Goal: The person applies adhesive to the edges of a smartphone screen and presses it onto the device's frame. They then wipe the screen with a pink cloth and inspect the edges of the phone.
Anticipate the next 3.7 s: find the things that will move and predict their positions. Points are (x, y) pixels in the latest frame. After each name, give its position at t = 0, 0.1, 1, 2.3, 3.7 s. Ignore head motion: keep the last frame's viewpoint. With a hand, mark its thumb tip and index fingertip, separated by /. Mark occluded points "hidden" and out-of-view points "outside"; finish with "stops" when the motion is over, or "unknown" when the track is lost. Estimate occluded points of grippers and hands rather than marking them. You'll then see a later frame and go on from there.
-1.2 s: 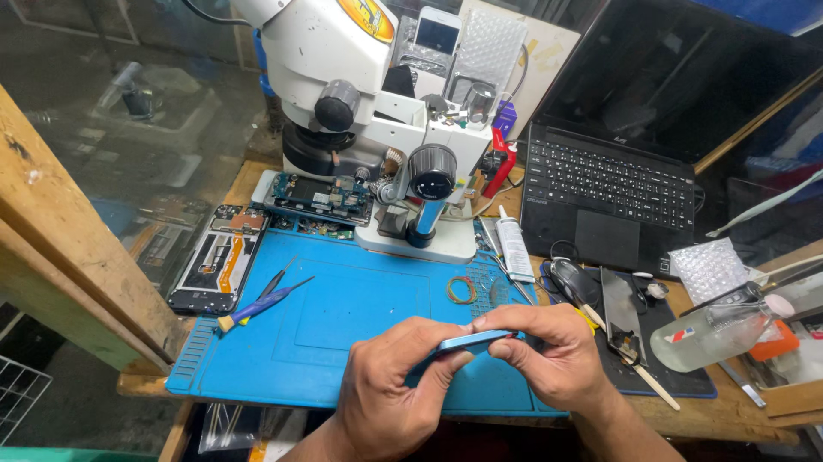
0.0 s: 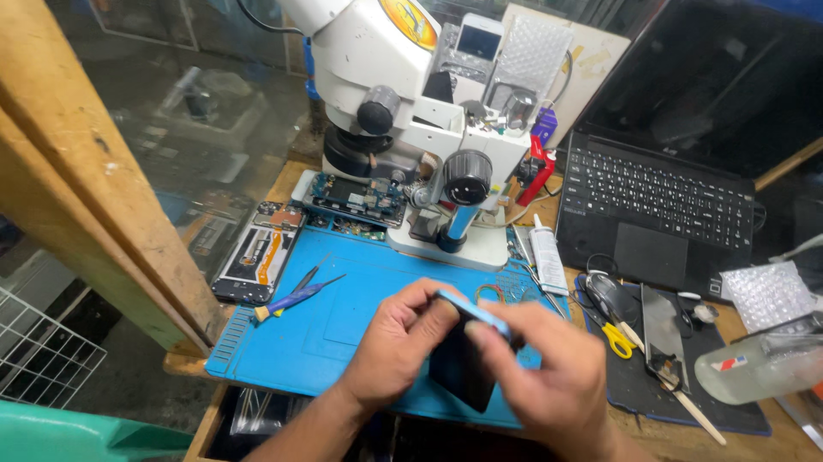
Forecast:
blue smartphone with black screen: (465, 349) (469, 343) (480, 357) (466, 315) (456, 309)
left hand: (451, 308)/(467, 308) (465, 321)/(464, 297) (434, 355)/(445, 338) (458, 292)/(465, 285) (460, 315)/(460, 295)
right hand: (476, 331)/(484, 302) (487, 304)/(489, 280) (519, 383)/(521, 347) (478, 307)/(472, 286) (482, 290)/(474, 281)

